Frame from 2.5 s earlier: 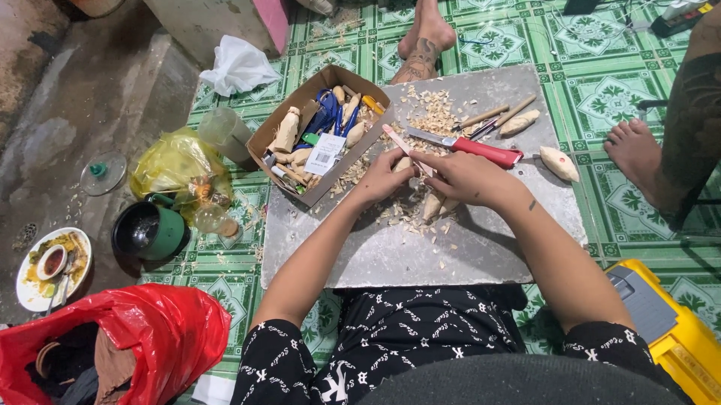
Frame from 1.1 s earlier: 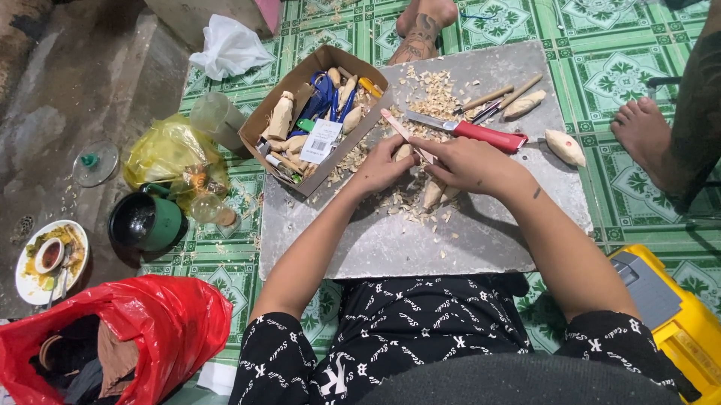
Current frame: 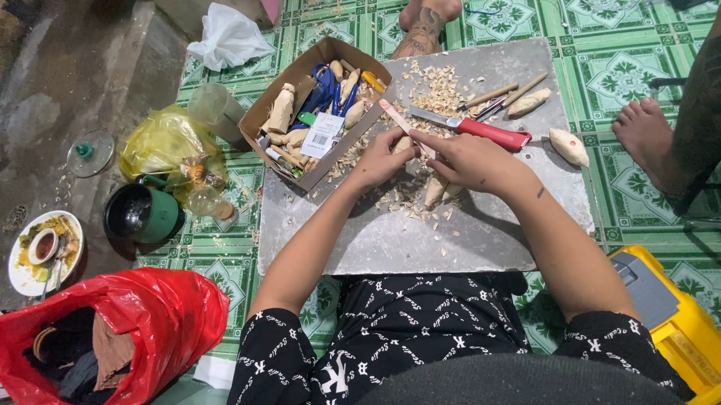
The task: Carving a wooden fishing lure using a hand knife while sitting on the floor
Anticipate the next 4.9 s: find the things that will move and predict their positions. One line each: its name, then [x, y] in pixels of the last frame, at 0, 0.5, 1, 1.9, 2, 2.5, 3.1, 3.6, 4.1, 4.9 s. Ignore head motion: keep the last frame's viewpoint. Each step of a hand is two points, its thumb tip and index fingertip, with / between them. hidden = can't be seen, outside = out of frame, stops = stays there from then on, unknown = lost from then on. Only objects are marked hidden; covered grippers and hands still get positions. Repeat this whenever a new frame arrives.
left hand: [420, 152]/[417, 146] [419, 151]/[416, 144] [421, 152]/[417, 144] [417, 156]/[416, 149] [418, 155]/[417, 149] [419, 156]/[418, 149] [419, 157]/[418, 149] [421, 155]/[418, 151] [421, 149]/[414, 153] [409, 128]/[405, 132]

